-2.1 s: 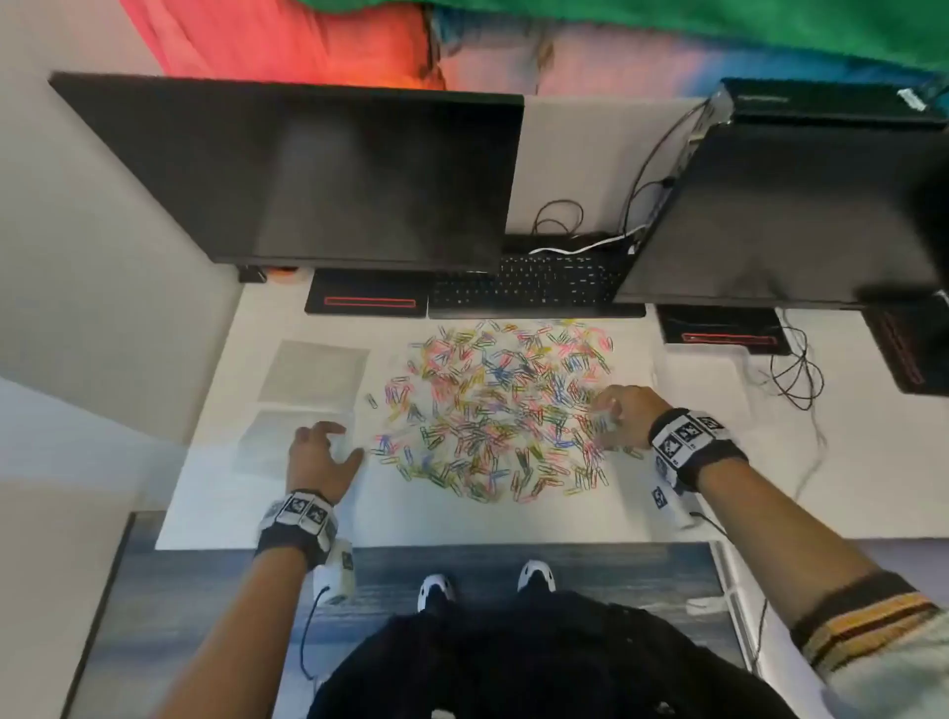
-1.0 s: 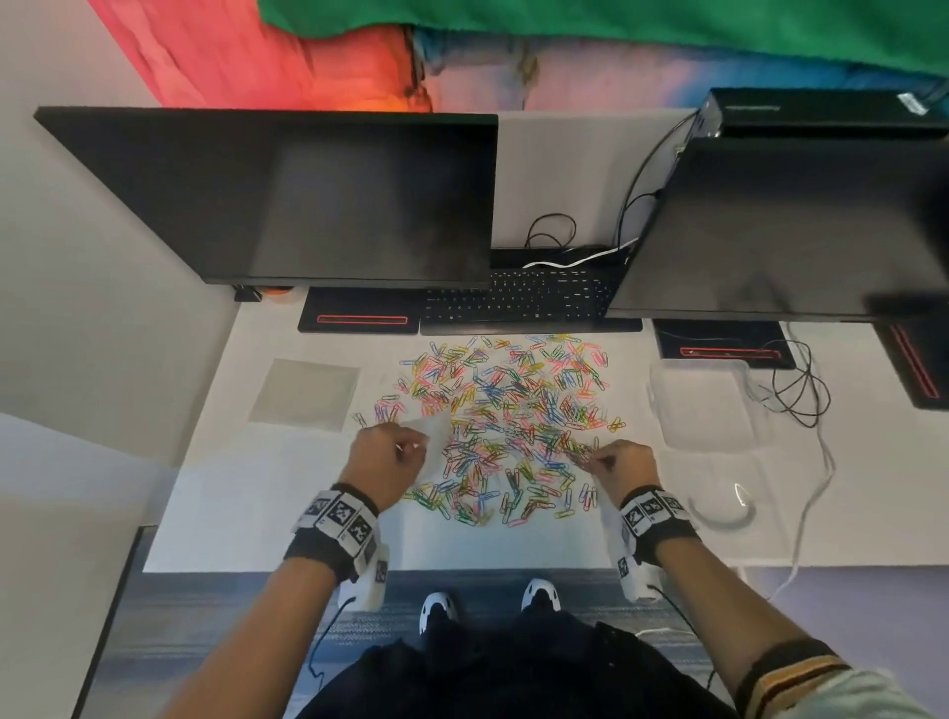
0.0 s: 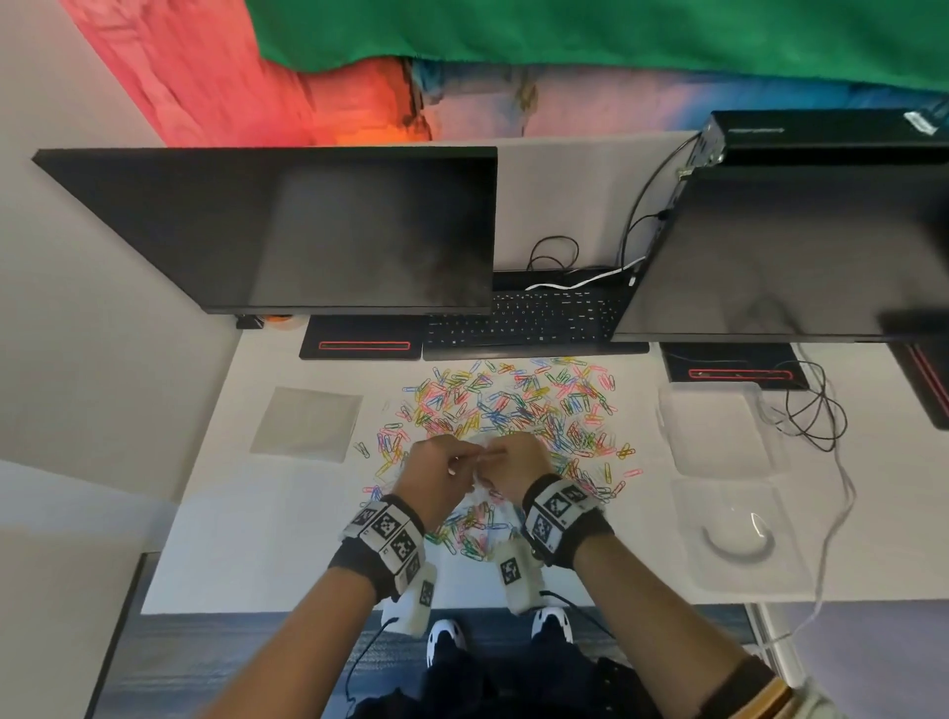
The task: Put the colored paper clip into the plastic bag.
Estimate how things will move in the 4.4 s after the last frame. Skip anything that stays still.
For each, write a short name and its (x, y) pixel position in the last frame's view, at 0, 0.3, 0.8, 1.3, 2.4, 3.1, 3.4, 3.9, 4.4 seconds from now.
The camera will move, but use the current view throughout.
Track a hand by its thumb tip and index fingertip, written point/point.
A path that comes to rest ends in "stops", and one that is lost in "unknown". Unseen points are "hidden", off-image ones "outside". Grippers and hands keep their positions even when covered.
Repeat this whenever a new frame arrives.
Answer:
small clear plastic bag: (476, 471) (475, 453) (476, 446) (491, 442) (508, 465) (508, 440) (506, 445) (507, 448) (520, 450)
left hand: (469, 458)/(489, 454) (454, 441)/(474, 437) (456, 436)/(474, 435) (476, 440)/(487, 436) (507, 428)/(518, 425) (483, 421)/(497, 413) (486, 427)/(496, 419) (486, 431)/(498, 423) (507, 432)/(516, 424)
right hand: (487, 473)/(485, 484) (505, 438)/(494, 434) (565, 495)/(570, 463) (580, 447)/(584, 443) (528, 438)/(515, 450) (589, 557)/(615, 493) (542, 541)/(571, 476) (566, 490)/(560, 491) (563, 442)/(560, 426)

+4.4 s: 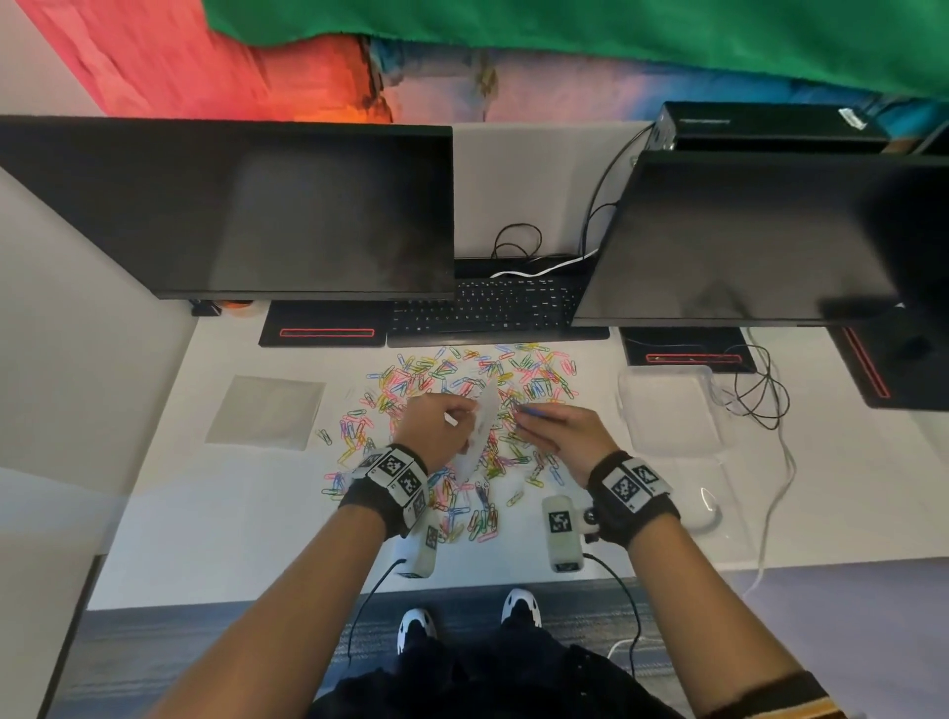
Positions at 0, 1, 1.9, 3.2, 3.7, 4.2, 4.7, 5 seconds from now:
small clear plastic bag: (480, 431) (477, 449) (480, 428) (478, 454) (458, 401) (448, 423) (453, 422) (468, 423)
left hand: (467, 414)/(477, 406) (477, 410)/(487, 403) (458, 416)/(473, 406) (481, 408)/(495, 403) (433, 379)/(447, 368) (425, 404)/(442, 395) (429, 407)/(446, 397) (449, 405)/(464, 398)
right hand: (522, 422)/(519, 406) (497, 419)/(475, 422) (547, 460)/(530, 456) (501, 425)/(482, 430) (554, 492)/(575, 440) (529, 439)/(513, 403) (539, 425)/(533, 425) (536, 398)/(532, 393)

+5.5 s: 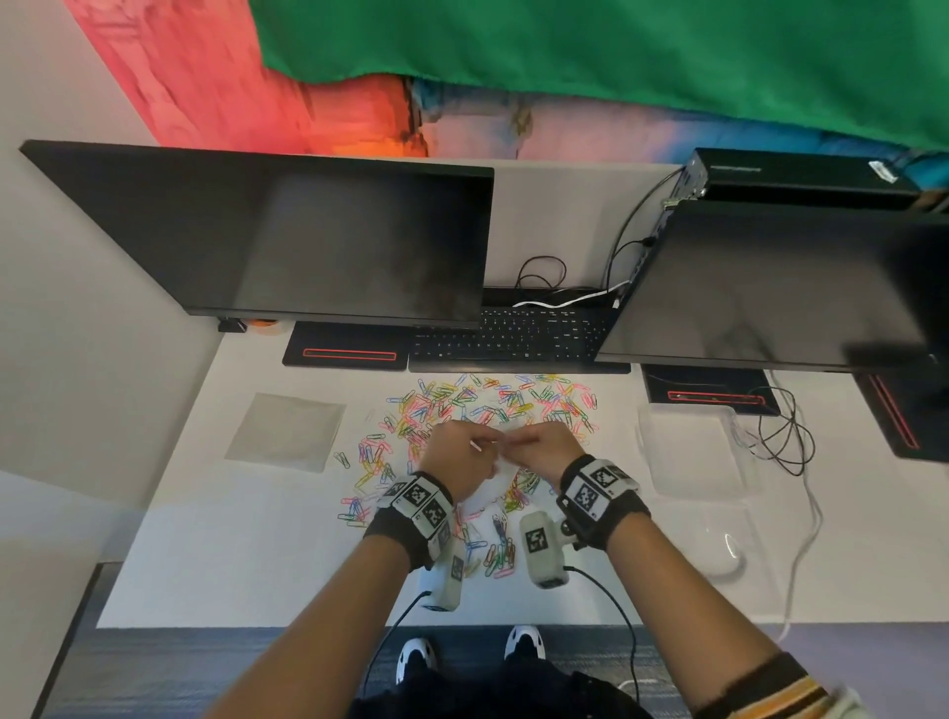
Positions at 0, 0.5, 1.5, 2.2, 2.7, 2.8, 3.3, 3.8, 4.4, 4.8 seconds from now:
small clear plastic bag: (494, 479) (478, 479) (453, 451) (478, 448) (474, 467) (471, 466) (465, 446) (449, 445) (460, 448) (480, 449)
left hand: (490, 443)/(502, 436) (470, 436)/(485, 431) (438, 444)/(451, 441) (460, 447)/(471, 441) (458, 443)/(473, 441) (457, 441)/(470, 437) (439, 436)/(454, 431) (424, 440)/(438, 437) (437, 442)/(452, 439) (463, 441)/(473, 439)
right hand: (503, 450)/(496, 446) (492, 446)/(482, 447) (534, 474)/(522, 458) (506, 436)/(502, 425) (490, 450)/(474, 451) (492, 452)/(472, 454) (488, 436)/(480, 429) (502, 495)/(512, 449) (532, 463)/(535, 454) (503, 428)/(498, 419)

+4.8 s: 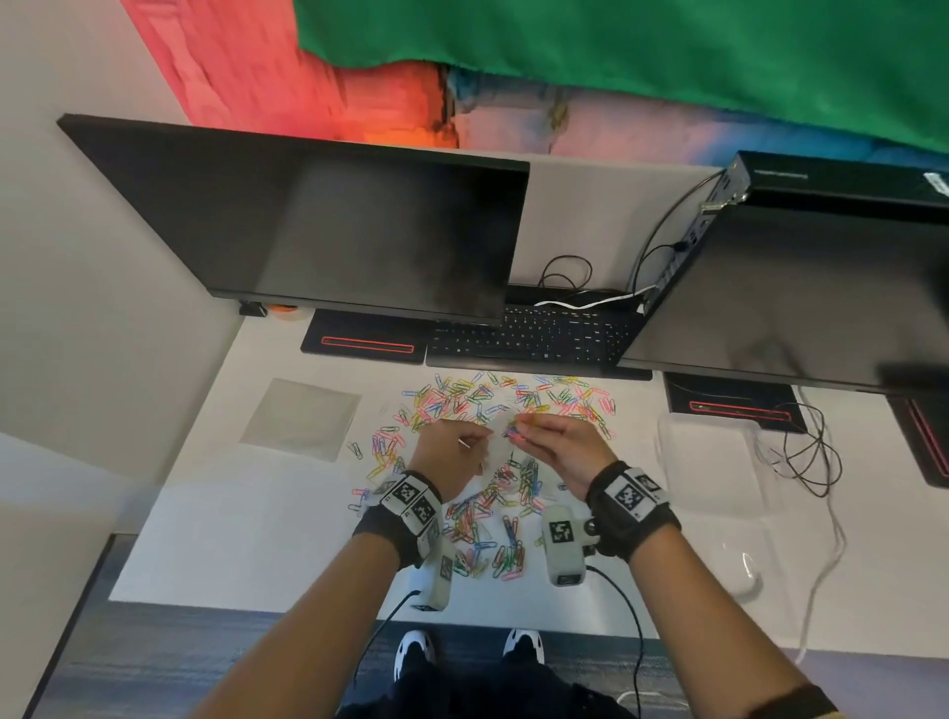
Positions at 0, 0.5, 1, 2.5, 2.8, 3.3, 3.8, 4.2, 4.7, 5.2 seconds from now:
small clear plastic bag: (497, 449) (489, 481) (488, 469) (483, 450) (497, 455) (491, 461) (459, 456) (462, 455) (484, 454) (500, 485)
left hand: (480, 440)/(489, 438) (486, 449)/(499, 443) (475, 442)/(486, 437) (463, 440)/(477, 436) (483, 447)/(495, 442) (472, 448)/(485, 444) (434, 444)/(451, 440) (438, 446)/(451, 441) (461, 450)/(476, 448) (495, 456)/(505, 455)
right hand: (521, 430)/(517, 420) (499, 451)/(494, 463) (512, 446)/(502, 437) (557, 443)/(553, 435) (515, 439)/(512, 433) (519, 446)/(502, 447) (499, 517)/(522, 462) (503, 488)/(507, 487) (523, 450)/(520, 444) (504, 462)/(500, 462)

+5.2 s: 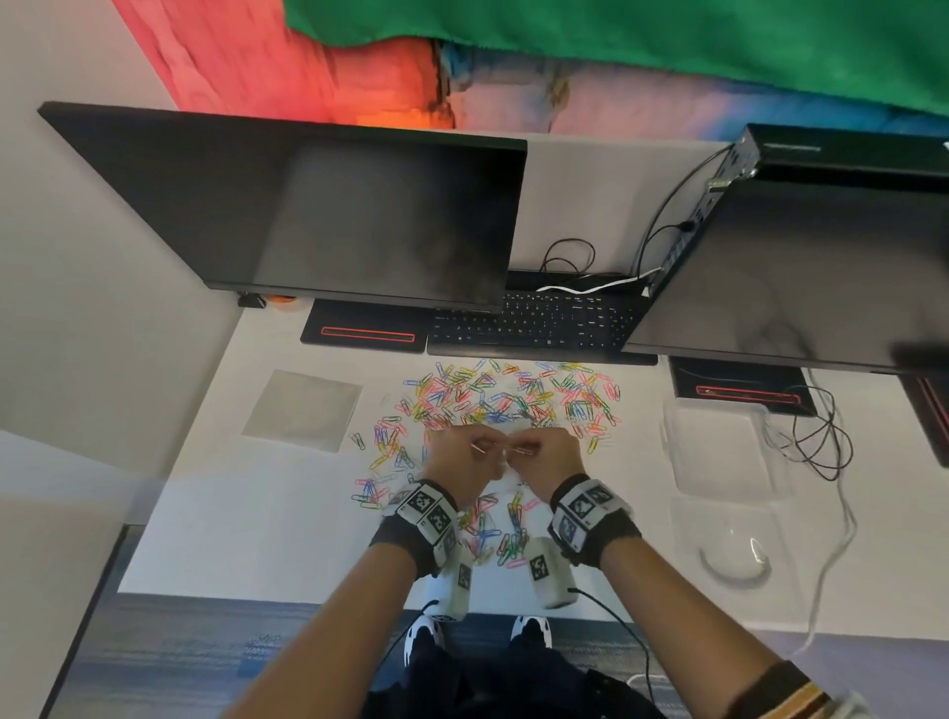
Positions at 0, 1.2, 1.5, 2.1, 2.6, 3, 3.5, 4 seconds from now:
small clear plastic bag: (503, 474) (495, 437) (494, 436) (501, 434) (494, 457) (497, 455) (500, 429) (494, 427)
pinch of colored paper clips: hidden (584, 410) (572, 419) (534, 406) hidden hidden hidden hidden
left hand: (497, 445)/(508, 444) (483, 420)/(494, 421) (479, 425)/(490, 424) (485, 422)/(498, 423) (496, 423)/(506, 422) (492, 425)/(501, 424) (476, 420)/(492, 422) (473, 418)/(485, 416)
right hand: (507, 451)/(503, 451) (578, 431)/(595, 393) (583, 418)/(577, 414) (542, 405)/(533, 398) (511, 431)/(503, 431) (515, 436)/(496, 440) (590, 403)/(613, 376) (574, 397)/(569, 386)

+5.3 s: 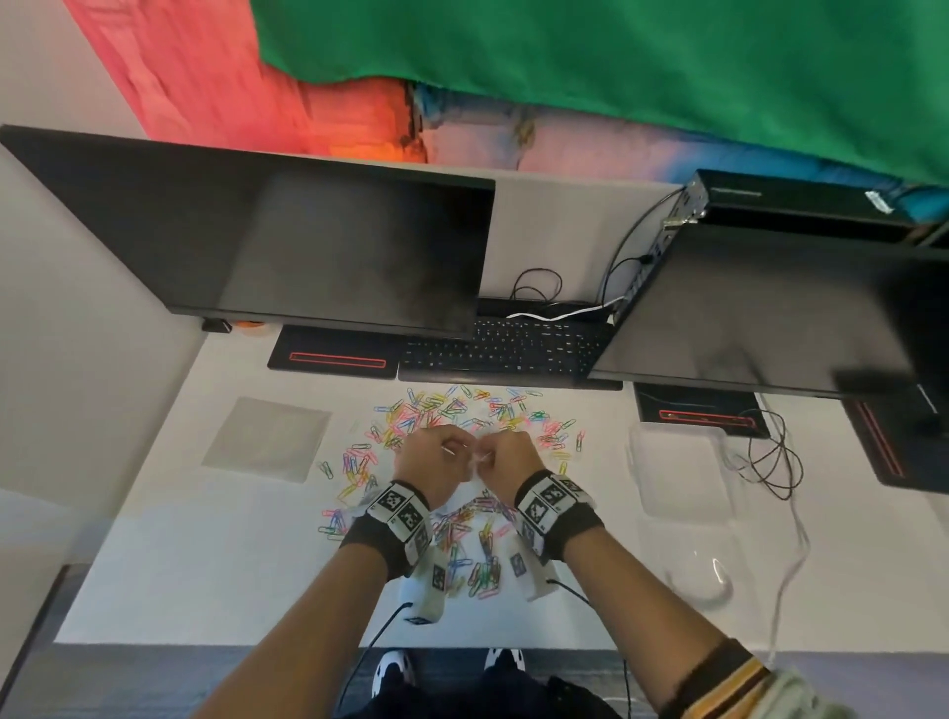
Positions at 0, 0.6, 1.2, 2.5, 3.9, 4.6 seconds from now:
small clear plastic bag: (470, 483) (451, 463) (455, 466) (466, 487) (450, 461) (463, 479)
left hand: (461, 449)/(478, 452) (427, 456)/(440, 452) (435, 466)/(448, 459) (457, 456)/(474, 456) (434, 448)/(446, 446) (462, 451)/(474, 450)
right hand: (488, 457)/(471, 461) (556, 490)/(593, 446) (546, 436)/(538, 429) (478, 458)/(467, 467) (528, 442)/(533, 437) (483, 450)/(480, 462)

